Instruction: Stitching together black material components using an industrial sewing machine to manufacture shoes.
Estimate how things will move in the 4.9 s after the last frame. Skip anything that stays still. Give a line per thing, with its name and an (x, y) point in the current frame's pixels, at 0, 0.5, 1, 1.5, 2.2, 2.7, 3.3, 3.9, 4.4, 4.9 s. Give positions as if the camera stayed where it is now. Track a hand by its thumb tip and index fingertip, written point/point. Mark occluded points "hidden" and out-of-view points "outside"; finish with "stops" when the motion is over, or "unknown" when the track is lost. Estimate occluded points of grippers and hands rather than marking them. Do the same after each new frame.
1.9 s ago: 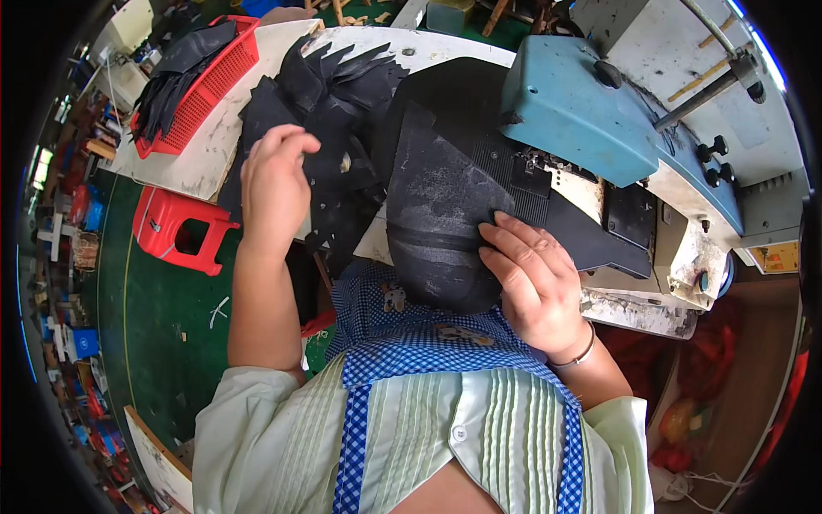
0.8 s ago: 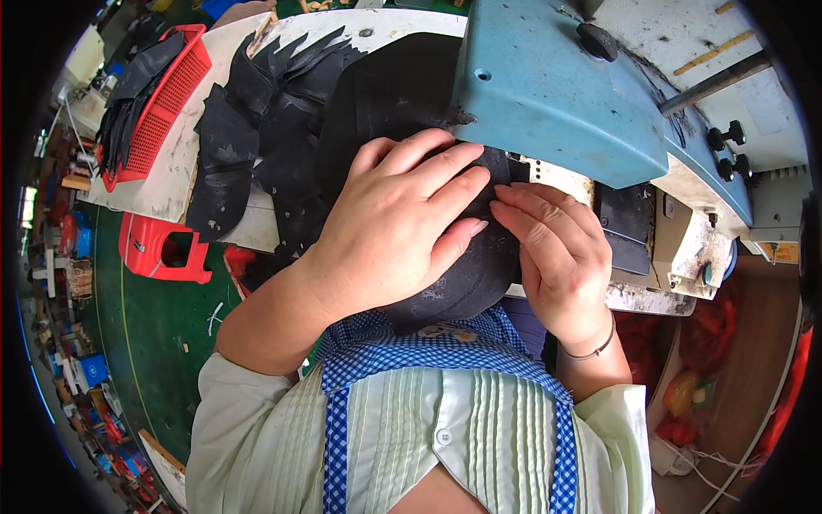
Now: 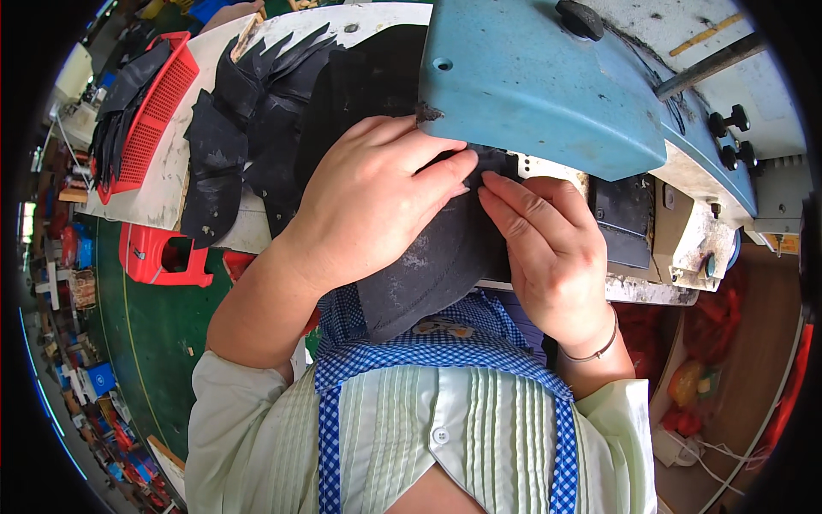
black shoe upper piece: (424, 206) (417, 198) (413, 185) (410, 170) (396, 151) (384, 123) (366, 84) (363, 236) (340, 312) (442, 262)
left hand: (451, 188)/(464, 163) (455, 190)/(456, 151) (452, 171)/(456, 138) (441, 173)/(457, 136) (437, 189)/(447, 137) (447, 190)/(447, 119) (431, 130)/(414, 66) (311, 143)/(308, 101) (278, 242)/(268, 241) (283, 167)/(269, 152)
right hand: (508, 250)/(494, 190) (509, 234)/(486, 186) (503, 245)/(491, 187) (502, 243)/(492, 189) (510, 230)/(489, 196) (502, 232)/(490, 190) (508, 224)/(491, 182) (447, 292)/(428, 271) (386, 293)/(386, 251) (501, 233)/(498, 229)

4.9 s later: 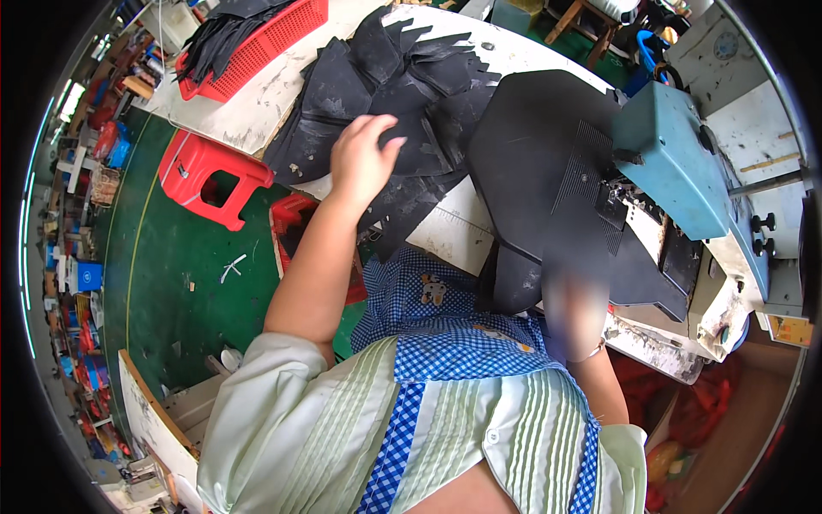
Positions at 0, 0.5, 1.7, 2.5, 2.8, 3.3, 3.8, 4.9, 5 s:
black shoe upper piece: (405, 135) (417, 131) (558, 229) (581, 221) (576, 219) (569, 204) (569, 193) (558, 170) (558, 170)
left hand: (399, 141)/(392, 122) (443, 130)/(428, 111) (553, 244)/(573, 208) (571, 226)/(592, 195) (571, 217)/(586, 198) (573, 221)/(587, 187) (576, 204)/(589, 171) (554, 222)/(583, 171) (554, 223)/(583, 170)
right hand: (564, 269)/(562, 265) (564, 289)/(579, 282) (587, 271)/(587, 231) (601, 261)/(602, 221) (605, 257)/(603, 224) (598, 262)/(604, 219) (606, 258)/(604, 219) stops

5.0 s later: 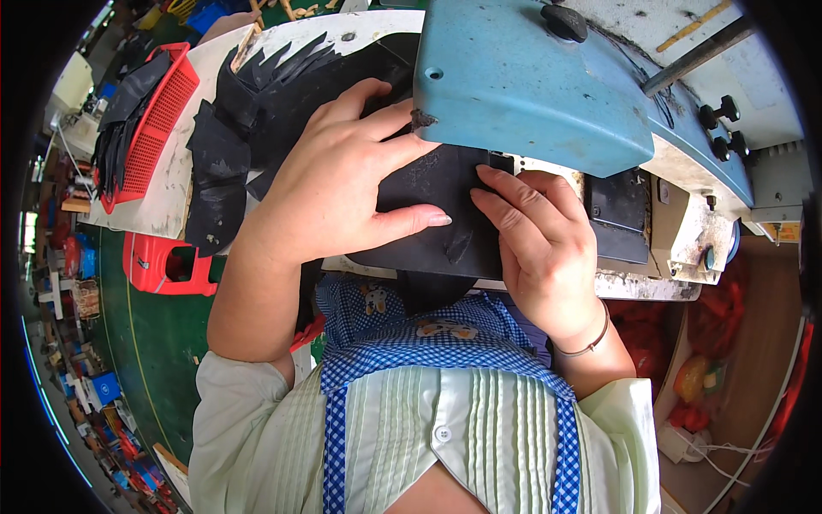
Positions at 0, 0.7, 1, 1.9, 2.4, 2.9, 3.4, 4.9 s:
black shoe upper piece: (392, 161) (370, 119) (359, 94) (371, 229) (342, 293) (453, 258) (434, 290) (434, 290)
black shoe upper piece: (278, 182) (278, 182) (278, 182) (278, 182) (278, 182) (278, 182) (229, 152) (424, 239)
left hand: (429, 212)/(441, 138) (442, 163)/(428, 101) (428, 131)/(414, 71) (332, 154)/(330, 139) (232, 215)/(235, 217) (297, 162)/(282, 139) (220, 142)/(211, 147) (451, 217)/(461, 175)
right hand: (509, 226)/(483, 191) (502, 229)/(485, 188) (509, 222)/(485, 183) (437, 290)/(417, 263) (383, 304)/(375, 289) (492, 243)/(489, 241) (482, 296)/(482, 297) (505, 247)/(488, 194)

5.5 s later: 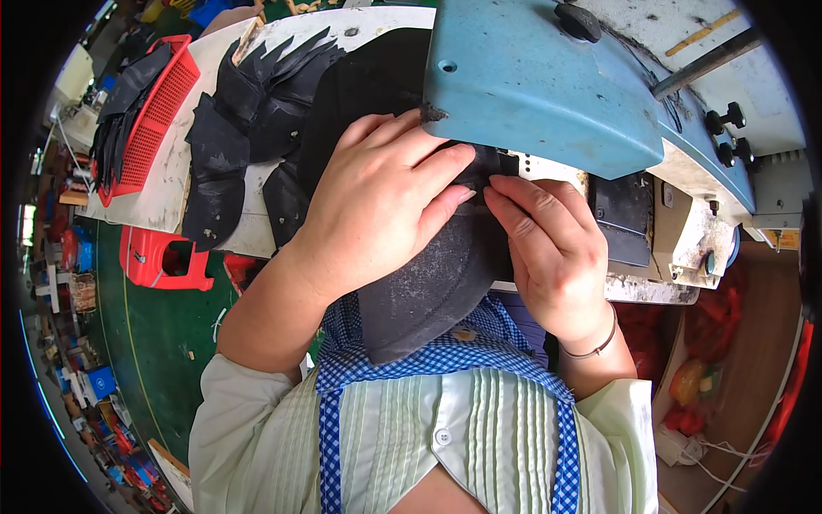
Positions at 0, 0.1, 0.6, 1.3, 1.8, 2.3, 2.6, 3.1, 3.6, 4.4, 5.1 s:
black shoe upper piece: (426, 218) (423, 212) (417, 197) (417, 177) (407, 168) (395, 155) (386, 148) (373, 114) (351, 85) (379, 220) (404, 261)
left hand: (457, 193)/(463, 157) (456, 187)/(469, 153) (456, 197)/(462, 154) (456, 174)/(463, 136) (432, 193)/(446, 150) (416, 204)/(447, 141) (432, 192)/(438, 129) (444, 159)/(432, 100) (418, 102)/(397, 57) (321, 141)/(322, 130) (247, 218)/(253, 238)
right hand: (512, 245)/(500, 188) (512, 246)/(499, 186) (513, 231)/(491, 183) (511, 232)/(490, 181) (513, 226)/(488, 185) (514, 223)/(488, 187) (516, 221)/(488, 189) (515, 217)/(490, 181) (511, 207)/(492, 177) (435, 283)/(425, 253) (435, 265)/(440, 256)

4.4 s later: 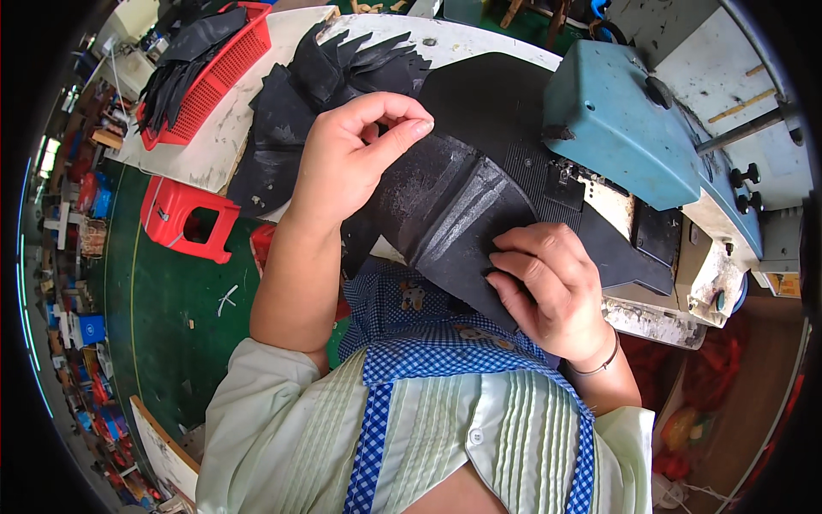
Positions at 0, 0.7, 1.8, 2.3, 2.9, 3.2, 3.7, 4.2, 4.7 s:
black shoe upper piece: (452, 216) (447, 265) hidden hidden hidden hidden hidden hidden (507, 283)
black shoe upper piece: hidden hidden (446, 284) (496, 225) (505, 214) (503, 211) (498, 209) (497, 199) (497, 189)
left hand: (424, 131)/(426, 122) (302, 193)/(303, 214) (453, 252)/(476, 206) (493, 240)/(526, 196) (520, 229)/(540, 180) (521, 221)/(545, 172) (524, 206)/(546, 185) (530, 205)/(540, 170) (528, 187)/(547, 152)
right hand: (500, 278)/(503, 248) (485, 269)/(491, 262) (499, 289)/(502, 263) (561, 265)/(553, 216) (571, 239)/(560, 198) (571, 250)/(566, 202) (570, 245)/(563, 204) stops

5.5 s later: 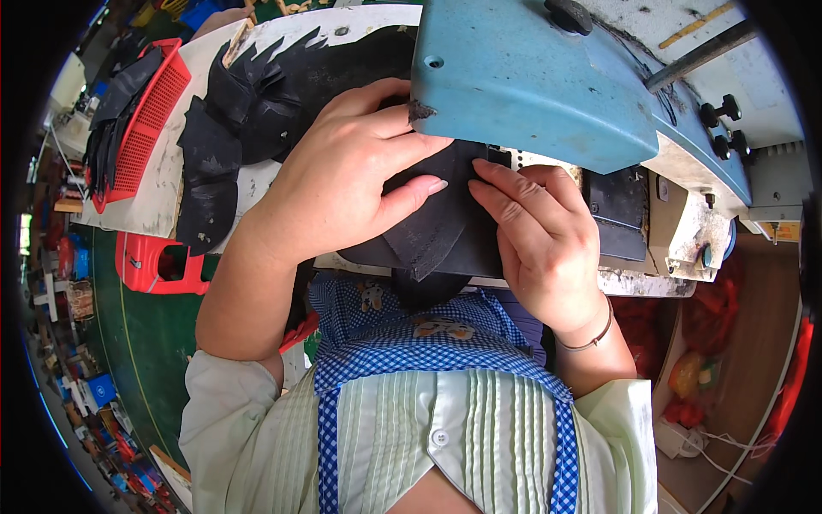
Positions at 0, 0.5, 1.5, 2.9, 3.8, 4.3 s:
black shoe upper piece: (398, 161) (389, 150) (341, 87) (376, 259) (420, 275) hidden
black shoe upper piece: (208, 173) (208, 173) (208, 173) (208, 173) (198, 155) (306, 253)
left hand: (423, 183)/(441, 143) (430, 204)/(444, 130) (408, 113)/(387, 57) (236, 211)/(240, 231) (185, 181)/(175, 184) (261, 255)/(263, 194)
right hand: (509, 221)/(482, 183) (511, 218)/(484, 188) (501, 210)/(485, 179) (446, 254)/(450, 243) (494, 287)/(490, 284) (426, 292)/(392, 258)

